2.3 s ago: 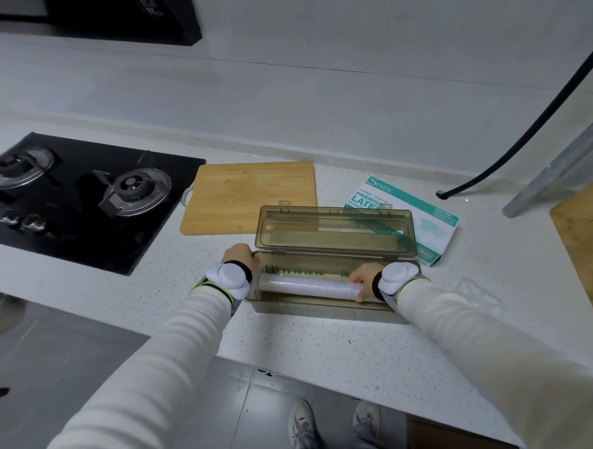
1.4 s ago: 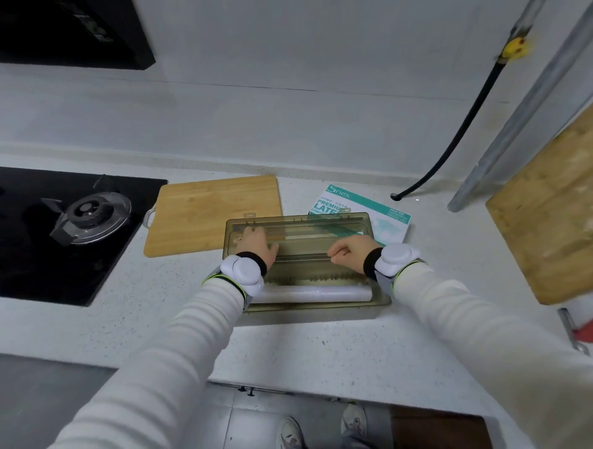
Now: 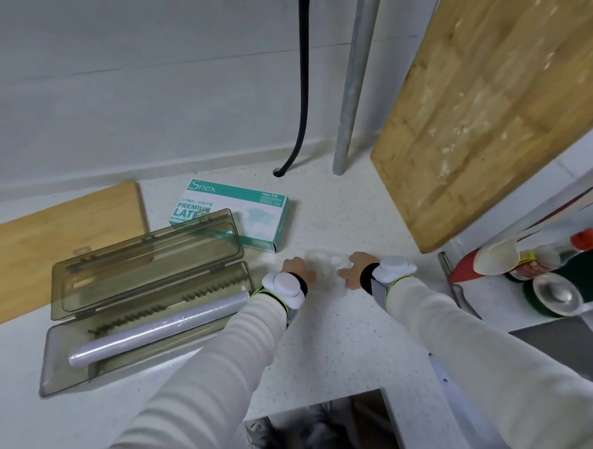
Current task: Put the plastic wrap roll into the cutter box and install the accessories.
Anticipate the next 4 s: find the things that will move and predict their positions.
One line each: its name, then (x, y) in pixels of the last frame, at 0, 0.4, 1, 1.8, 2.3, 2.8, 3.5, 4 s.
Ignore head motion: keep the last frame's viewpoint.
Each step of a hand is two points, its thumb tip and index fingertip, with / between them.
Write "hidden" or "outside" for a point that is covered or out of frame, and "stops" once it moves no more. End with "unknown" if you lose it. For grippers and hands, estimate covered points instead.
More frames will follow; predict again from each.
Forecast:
plastic wrap roll: (162, 329) (162, 329) (162, 329) (154, 333) (148, 329) (136, 330) (128, 335) (132, 334)
clear plastic roll bracket: (326, 270) (324, 258) (244, 254) (241, 284) (236, 284) (234, 284) (226, 291) (226, 293)
left hand: (310, 270)/(302, 273) (305, 259)/(295, 261) (216, 264)/(224, 253) (224, 314)/(223, 304) (219, 301)/(220, 288) (215, 302)/(217, 280) stops
right hand: (337, 270)/(344, 278) (333, 243)/(334, 244) (264, 239)/(256, 234) (248, 260)/(252, 263) (246, 247)/(248, 259) (239, 245)/(245, 259) (229, 255)/(241, 278) (222, 262)/(242, 285)

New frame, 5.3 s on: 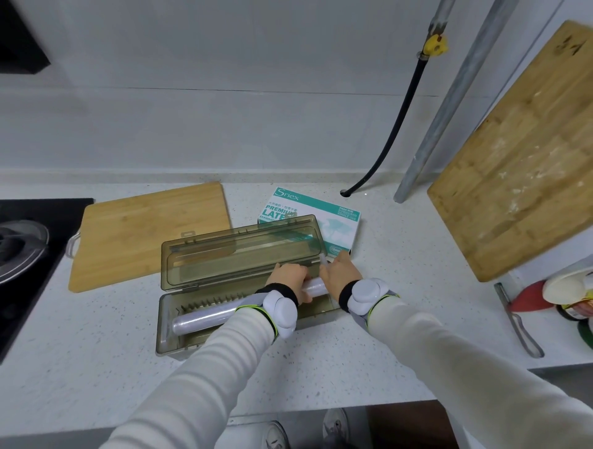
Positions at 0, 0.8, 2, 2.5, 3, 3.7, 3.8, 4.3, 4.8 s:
clear plastic roll bracket: (325, 267) (331, 285) (322, 283) (319, 284) (330, 290) (329, 289) (329, 287) (328, 283) hidden
left hand: (308, 293)/(305, 278) (306, 297)/(306, 286) (306, 296)/(304, 287) (303, 297)/(303, 293) (305, 299)/(303, 292) (303, 298)/(304, 293) (305, 296)/(305, 289) (306, 293)/(304, 279) (286, 296)/(283, 280)
right hand: (331, 257)/(335, 261) (324, 261)/(329, 266) (327, 270)/(330, 268) (332, 268)/(324, 261) (329, 262)/(338, 266) (320, 279)/(331, 274) (320, 277)/(332, 273) (320, 272)/(330, 266) (293, 253)/(295, 268)

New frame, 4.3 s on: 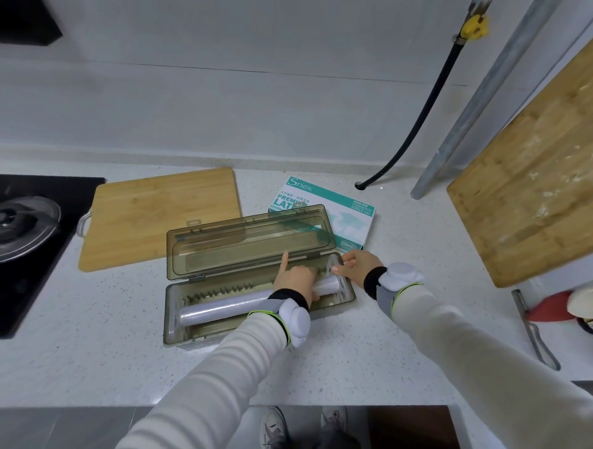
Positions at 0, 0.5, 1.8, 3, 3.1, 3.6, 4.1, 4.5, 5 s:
left hand: (315, 287)/(313, 273) (294, 289)/(291, 273) (214, 292)/(219, 293) (170, 289)/(176, 284) (169, 292)/(175, 286) (167, 298)/(174, 290) (168, 298)/(175, 290) (197, 306)/(193, 292) (204, 307)/(196, 308)
right hand: (331, 267)/(341, 261) (304, 246)/(305, 262) (263, 275)/(270, 286) (219, 292)/(219, 293) (209, 297)/(210, 294) (197, 312)/(202, 305) (205, 300)/(209, 306) (199, 306)/(203, 309) (200, 310)/(206, 310)

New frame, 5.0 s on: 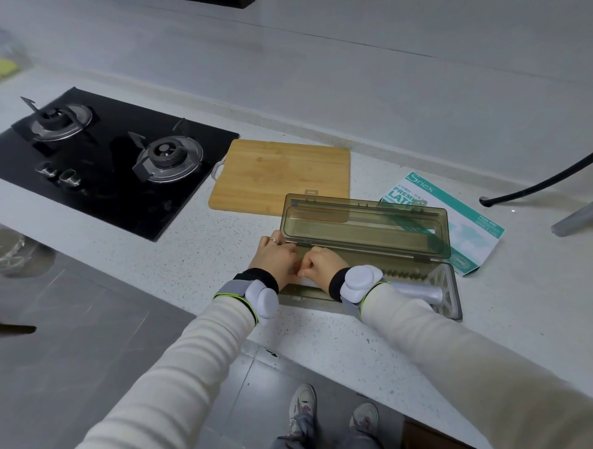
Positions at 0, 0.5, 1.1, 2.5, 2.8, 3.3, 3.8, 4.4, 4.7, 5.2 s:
left hand: (304, 271)/(295, 269) (300, 267)/(297, 265) (299, 269)/(295, 266) (297, 248)/(294, 247) (297, 244)/(294, 243) (296, 230)/(292, 231) (300, 216)/(295, 216) (300, 213)/(295, 212) (299, 211)/(295, 209) (305, 209)/(296, 205)
right hand: (300, 271)/(303, 273) (330, 280)/(328, 282) (406, 290)/(403, 292) (422, 283)/(417, 288) (432, 268)/(428, 267) (431, 256)/(435, 262) (433, 242)/(431, 242) (429, 237)/(427, 238) (437, 242)/(428, 233) (433, 233)/(425, 219)

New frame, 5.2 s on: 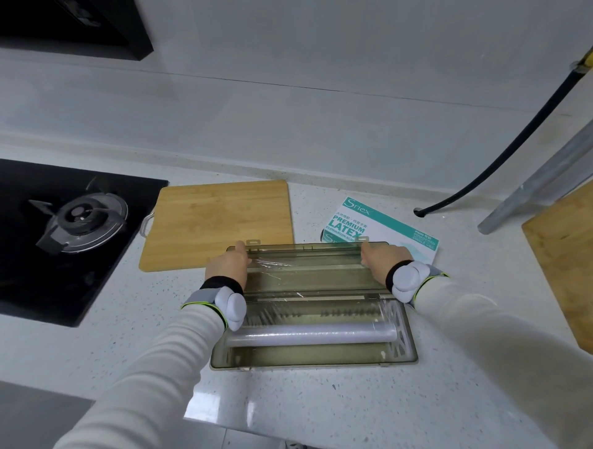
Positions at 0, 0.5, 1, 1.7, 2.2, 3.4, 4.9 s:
left hand: (246, 257)/(237, 254) (240, 263)/(236, 256) (251, 263)/(241, 256) (249, 266)/(252, 268) (236, 270)/(243, 271) (308, 269)/(316, 263) (306, 272)/(316, 264)
right hand: (376, 259)/(367, 246) (369, 257)/(366, 250) (364, 255)/(367, 254) (364, 255)/(366, 256) (365, 256)/(366, 257) (366, 257)/(369, 259) (376, 266)/(372, 265)

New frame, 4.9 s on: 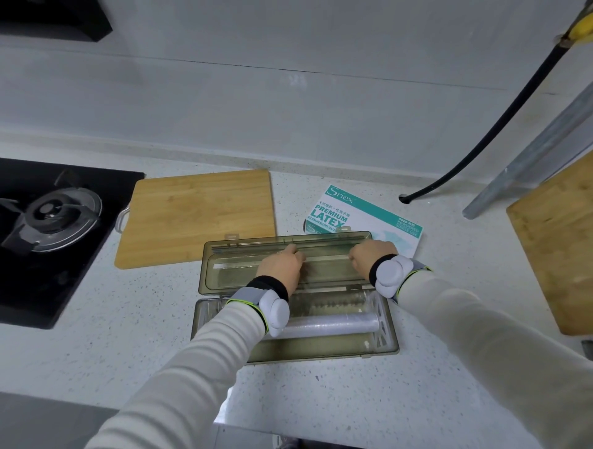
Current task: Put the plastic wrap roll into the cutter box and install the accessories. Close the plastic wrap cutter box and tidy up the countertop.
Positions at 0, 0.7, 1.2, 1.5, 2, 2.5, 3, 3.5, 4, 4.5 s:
translucent green plastic wrap cutter box: (295, 297) (295, 297) (296, 297) (295, 295) (293, 297) (293, 306) (293, 327) (298, 339) (299, 349) (298, 346)
left hand: (287, 265)/(298, 255) (283, 264)/(299, 251) (281, 262)/(299, 245) (282, 253)/(293, 237) (281, 256)/(288, 246) (280, 270)/(293, 257) (286, 270)/(287, 246) (291, 306)/(293, 279) (290, 347)/(295, 313) (293, 378)/(291, 337)
right hand: (359, 255)/(355, 255) (325, 212)/(316, 211) (298, 238)/(304, 237) (293, 241)/(302, 242) (293, 247)/(304, 247) (303, 250)/(302, 245) (307, 268)/(306, 260) (301, 312)/(307, 288) (309, 353)/(308, 324) (326, 366)/(322, 345)

